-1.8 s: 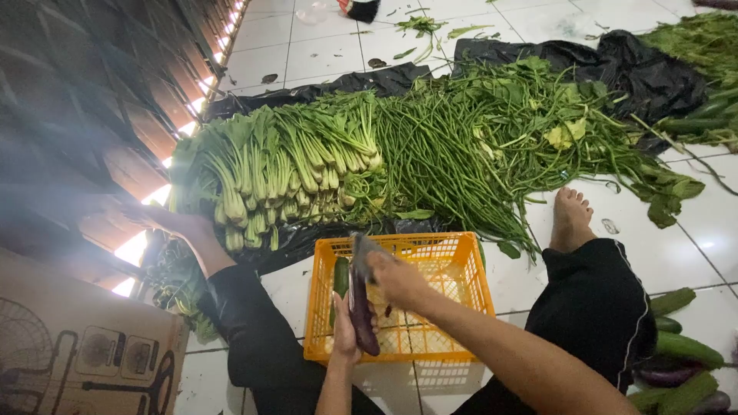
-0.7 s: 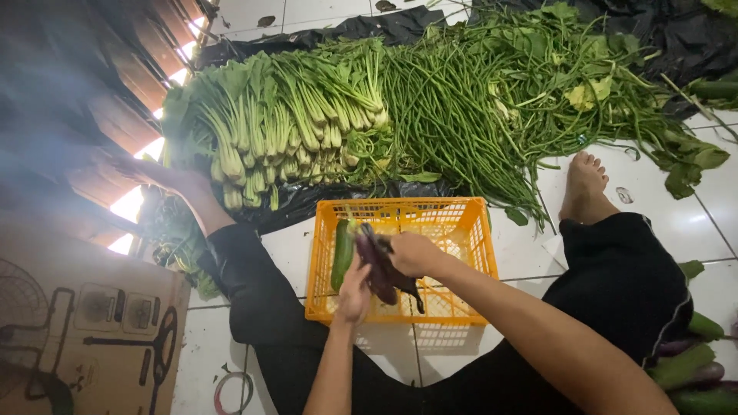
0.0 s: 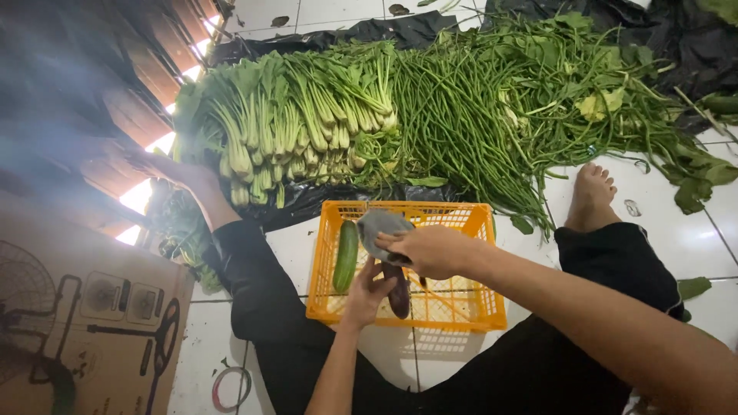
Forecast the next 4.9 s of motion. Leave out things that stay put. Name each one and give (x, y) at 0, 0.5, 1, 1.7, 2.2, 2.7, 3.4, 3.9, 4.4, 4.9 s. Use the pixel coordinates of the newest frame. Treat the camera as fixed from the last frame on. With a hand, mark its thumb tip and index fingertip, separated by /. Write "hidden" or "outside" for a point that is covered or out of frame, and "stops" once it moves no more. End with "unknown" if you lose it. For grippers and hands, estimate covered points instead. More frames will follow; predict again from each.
purple eggplant: (395, 285) (389, 276) (388, 271) (378, 266) (385, 270) (385, 268) (386, 270) (383, 267) (377, 271) (361, 265)
grey cleaning cloth: (385, 234) (388, 237) (393, 225) (418, 224) (386, 229) (415, 192) (398, 209) (386, 204) (385, 216) (427, 293)
left hand: (393, 280)/(379, 251) (397, 279)/(372, 248) (397, 280)/(377, 246) (383, 275)/(366, 246) (393, 276)/(374, 247) (388, 273)/(377, 245) (387, 270)/(378, 245) (384, 268)/(375, 243) (376, 264)/(368, 241) (357, 256)/(344, 240)
right hand: (396, 259)/(385, 251) (409, 250)/(384, 223) (419, 224)/(385, 207) (402, 219)/(405, 221) (395, 235)/(377, 217) (416, 188)/(420, 187) (410, 198)/(411, 195) (404, 230)/(381, 197) (402, 245)/(373, 223) (411, 281)/(420, 281)

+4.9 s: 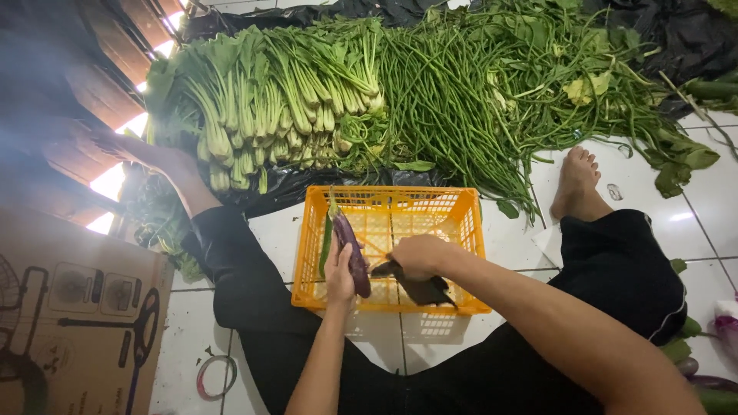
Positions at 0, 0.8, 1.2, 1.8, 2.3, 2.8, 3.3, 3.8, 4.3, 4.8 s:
purple eggplant: (351, 254) (369, 260) (368, 259) (364, 257) (367, 256) (377, 248) (383, 251) (381, 250) (370, 252) (377, 248)
grey cleaning cloth: (417, 282) (374, 207) (380, 206) (386, 207) (399, 229) (400, 215) (412, 216) (420, 218) (398, 217) (404, 218)
left hand: (346, 245)/(333, 229) (370, 255)/(360, 233) (370, 256)/(359, 233) (365, 252)/(355, 230) (369, 256)/(357, 233) (387, 260)/(374, 232) (394, 264)/(380, 237) (389, 260)/(378, 233) (375, 255)/(360, 232) (384, 258)/(373, 231)
right hand: (401, 270)/(410, 271) (399, 225)/(361, 207) (401, 216)/(368, 198) (399, 225)/(388, 207) (406, 217)/(404, 215) (401, 198)/(383, 181) (407, 187)/(392, 183) (411, 187)/(404, 180) (395, 201)/(397, 206) (400, 193)/(394, 195)

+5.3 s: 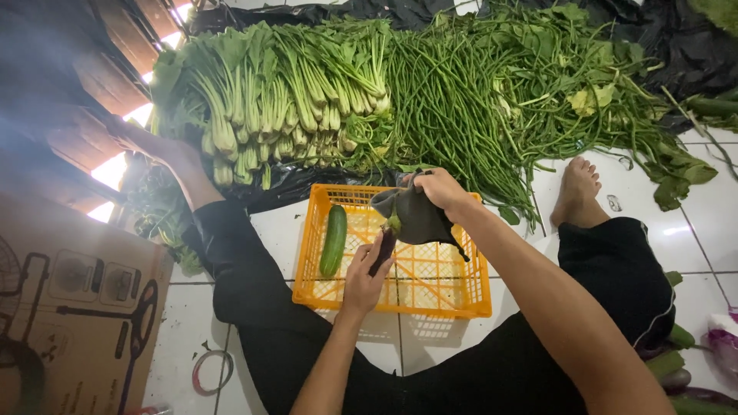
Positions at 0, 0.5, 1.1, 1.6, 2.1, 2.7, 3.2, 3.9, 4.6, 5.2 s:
purple eggplant: (384, 248) (371, 242) (386, 261) (376, 256) (366, 257) (374, 254) (377, 252) (379, 255) (387, 262) (383, 258)
grey cleaning cloth: (416, 216) (418, 192) (407, 209) (381, 190) (392, 245) (379, 201) (413, 199) (429, 192) (420, 212) (410, 193)
left hand: (390, 258)/(379, 230) (379, 256)/(366, 232) (385, 266)/(384, 240) (372, 255)/(370, 234) (362, 251)/(358, 233) (372, 258)/(366, 235) (375, 255)/(372, 233) (376, 255)/(372, 234) (385, 264)/(385, 240) (378, 256)/(377, 233)
right hand: (413, 188)/(405, 192) (433, 153)/(439, 157) (403, 184)/(406, 176) (396, 199)/(381, 184) (397, 251)/(404, 258) (379, 198)/(374, 204) (415, 188)/(424, 194) (422, 165)/(428, 179) (418, 188)/(408, 195) (406, 178)/(417, 184)

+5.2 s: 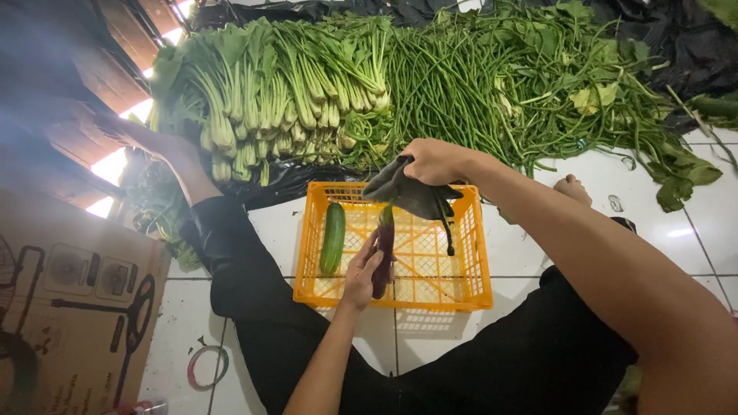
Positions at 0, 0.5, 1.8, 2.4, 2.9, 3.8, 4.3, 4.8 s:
grey cleaning cloth: (412, 190) (414, 198) (436, 196) (422, 196) (420, 195) (417, 212) (420, 219) (412, 210)
right hand: (407, 175)/(418, 182) (414, 196)/(425, 205) (438, 183)/(441, 195) (428, 180)/(431, 190) (422, 176)/(416, 186) (416, 192)/(422, 193) (426, 197)/(433, 204) (414, 188)/(422, 188)

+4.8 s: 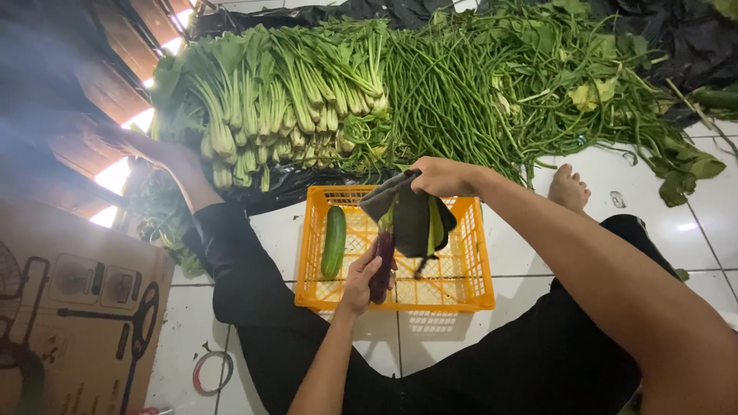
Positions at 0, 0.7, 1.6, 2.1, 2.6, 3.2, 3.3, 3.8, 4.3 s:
purple eggplant: (382, 262) (386, 263) (381, 258) (383, 263) (387, 266) (375, 261) (368, 258) (374, 248) (381, 247)
grey cleaning cloth: (411, 214) (411, 206) (401, 199) (427, 201) (409, 209) (393, 210) (400, 235) (413, 211) (409, 215)
left hand: (377, 259)/(381, 237) (381, 260)/(384, 237) (377, 253)/(375, 237) (379, 261)/(382, 242) (380, 263)/(383, 241) (368, 250)/(366, 236) (361, 246)/(362, 235) (384, 261)/(370, 231) (386, 257)/(377, 231)
right hand: (413, 192)/(420, 192) (417, 188)/(421, 185) (406, 200)/(417, 209) (429, 194)/(436, 198) (415, 196)/(417, 199) (409, 217)/(411, 228) (407, 234)/(414, 238) (426, 188)/(411, 176) (417, 198)/(405, 191)

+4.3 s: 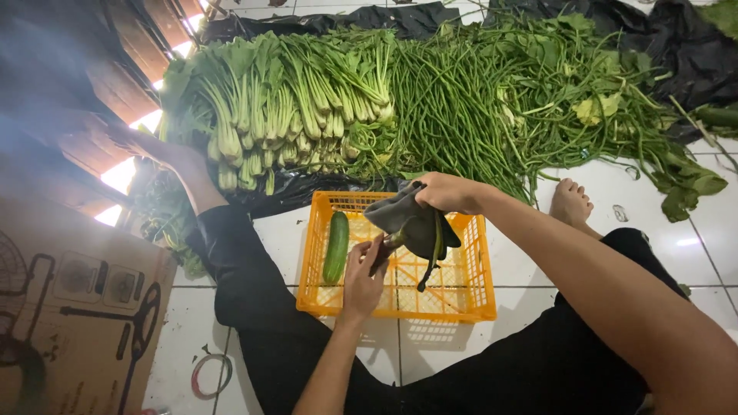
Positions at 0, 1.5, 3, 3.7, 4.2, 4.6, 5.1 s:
purple eggplant: (384, 251) (367, 249) (379, 263) (380, 266) (375, 266) (358, 259) (366, 255)
grey cleaning cloth: (413, 220) (435, 213) (408, 159) (386, 207) (369, 208) (371, 252) (399, 194)
left hand: (389, 262)/(381, 235) (385, 258)/(373, 246) (373, 252)/(385, 244) (373, 255)/(383, 243) (367, 254)/(374, 239) (350, 242)/(363, 228) (360, 251)/(360, 229)
right hand: (421, 203)/(410, 195) (425, 190)/(427, 197) (408, 153)/(410, 135) (409, 232)/(378, 208) (401, 235)/(362, 209) (398, 269)/(375, 267) (399, 207)/(396, 202)

